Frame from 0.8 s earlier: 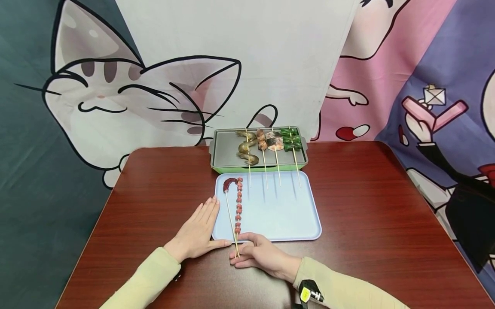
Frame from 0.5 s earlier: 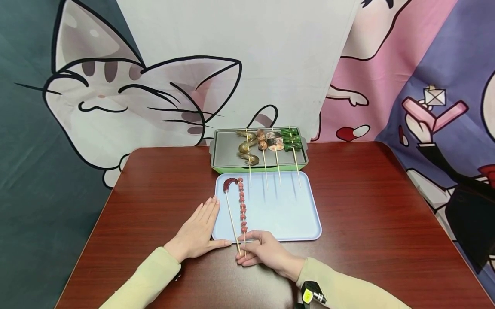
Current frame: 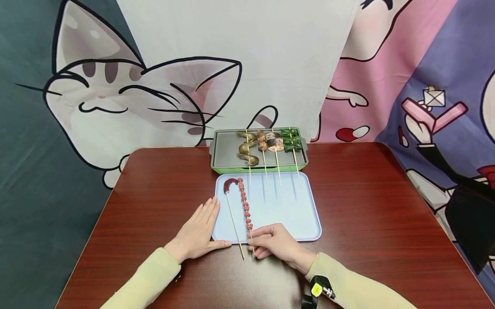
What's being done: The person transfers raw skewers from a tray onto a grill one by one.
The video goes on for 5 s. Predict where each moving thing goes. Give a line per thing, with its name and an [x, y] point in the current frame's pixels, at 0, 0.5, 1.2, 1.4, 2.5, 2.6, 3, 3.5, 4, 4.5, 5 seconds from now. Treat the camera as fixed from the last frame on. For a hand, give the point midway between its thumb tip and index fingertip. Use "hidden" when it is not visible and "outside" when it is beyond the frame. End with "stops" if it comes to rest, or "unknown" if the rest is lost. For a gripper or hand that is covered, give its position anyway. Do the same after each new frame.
skewer of small red sausages: [247, 212] [248, 212] [243, 204] [241, 193] [236, 154] [235, 154] [233, 156] stops
right hand: [247, 242] [250, 242] [248, 236] [247, 223] [232, 173] [232, 174] [233, 176] [235, 176] [242, 207] [233, 229] [233, 228]

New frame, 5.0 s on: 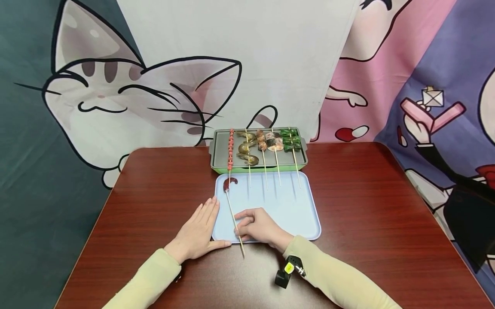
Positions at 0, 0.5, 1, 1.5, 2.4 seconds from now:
dark red octopus tentacle skewer: [232, 215] [221, 216] [214, 187] [219, 151] [218, 156]
right hand: [233, 227] [225, 231] [218, 201] [219, 163] [217, 163]

